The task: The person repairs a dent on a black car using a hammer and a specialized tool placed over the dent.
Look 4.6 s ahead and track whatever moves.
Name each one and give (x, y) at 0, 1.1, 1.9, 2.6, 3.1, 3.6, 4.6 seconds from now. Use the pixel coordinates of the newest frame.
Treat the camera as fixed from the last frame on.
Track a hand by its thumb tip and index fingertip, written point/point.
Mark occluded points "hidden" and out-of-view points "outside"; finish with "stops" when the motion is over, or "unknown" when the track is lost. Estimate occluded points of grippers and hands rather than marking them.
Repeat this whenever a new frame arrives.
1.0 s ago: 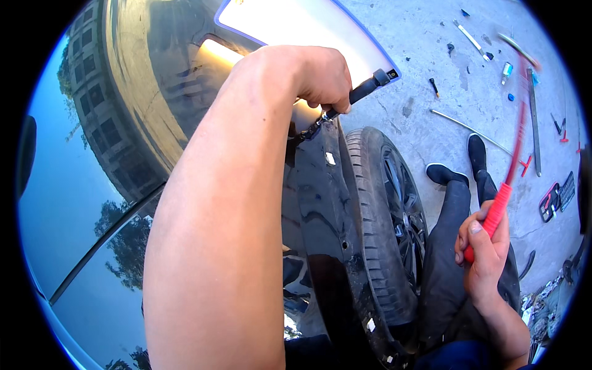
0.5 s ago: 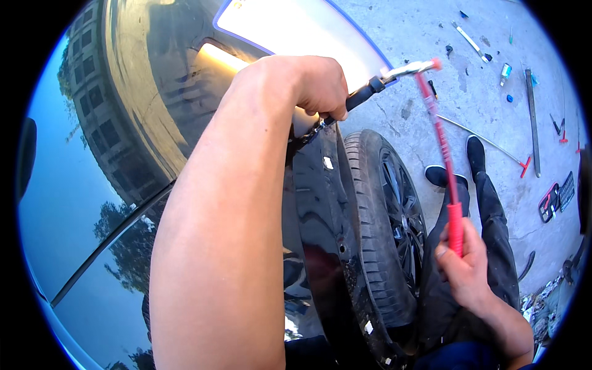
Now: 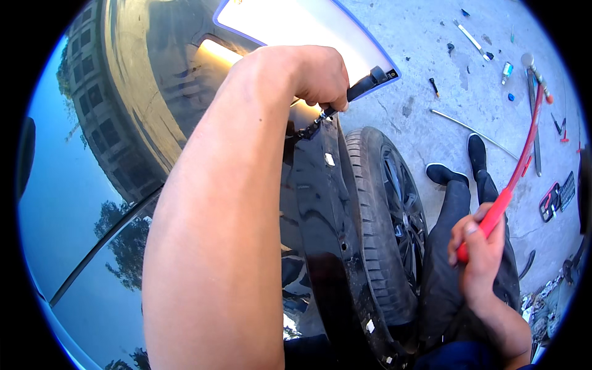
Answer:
red-handled hammer: (521, 165) (471, 151) (478, 167) (461, 163) (509, 171) (489, 150) (516, 145)
black tap-down punch tool: (351, 94) (353, 101) (359, 106) (362, 102) (360, 104) (351, 92) (347, 85)
left hand: (341, 109)/(334, 106) (340, 112)/(335, 108) (347, 119)/(341, 118) (350, 116)/(344, 112) (349, 114)/(344, 113) (337, 105)/(333, 104) (330, 103)/(327, 99)
right hand: (470, 222)/(476, 212) (458, 236)/(466, 225) (448, 247)/(454, 232) (446, 246)/(452, 236) (460, 230)/(466, 222) (458, 224)/(465, 212) (462, 213)/(468, 203)

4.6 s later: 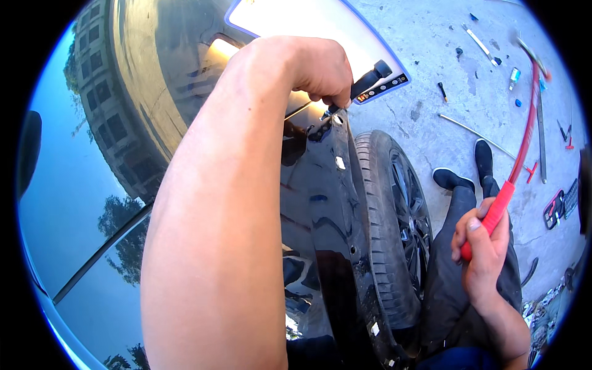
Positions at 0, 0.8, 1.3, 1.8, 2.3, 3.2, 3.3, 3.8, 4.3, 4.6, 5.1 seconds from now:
red-handled hammer: (523, 153) (467, 151) (517, 162) (492, 146) (480, 157) (498, 159) (453, 151) (505, 157) (507, 146) (466, 144) (534, 178)
black tap-down punch tool: (356, 89) (358, 91) (354, 93) (354, 88) (351, 92) (353, 90) (353, 93) (354, 93) (370, 74) (367, 103) (368, 106)
left hand: (339, 107)/(335, 102) (340, 109)/(338, 104) (335, 108)/(331, 106) (336, 107)/(338, 100) (328, 108)/(331, 103) (333, 105)/(335, 100) (333, 106)/(337, 99) (333, 109)/(335, 103) (357, 100)/(356, 93) (350, 122)/(349, 119) (359, 127)/(364, 123)
right hand: (469, 220)/(475, 209) (449, 241)/(455, 231) (463, 226)/(471, 215) (461, 224)/(468, 212) (446, 234)/(453, 222) (453, 224)/(461, 212) (448, 228)/(455, 216) (460, 216)/(467, 205) (480, 214)/(485, 204) (463, 239)/(470, 224) (485, 233)/(492, 220)

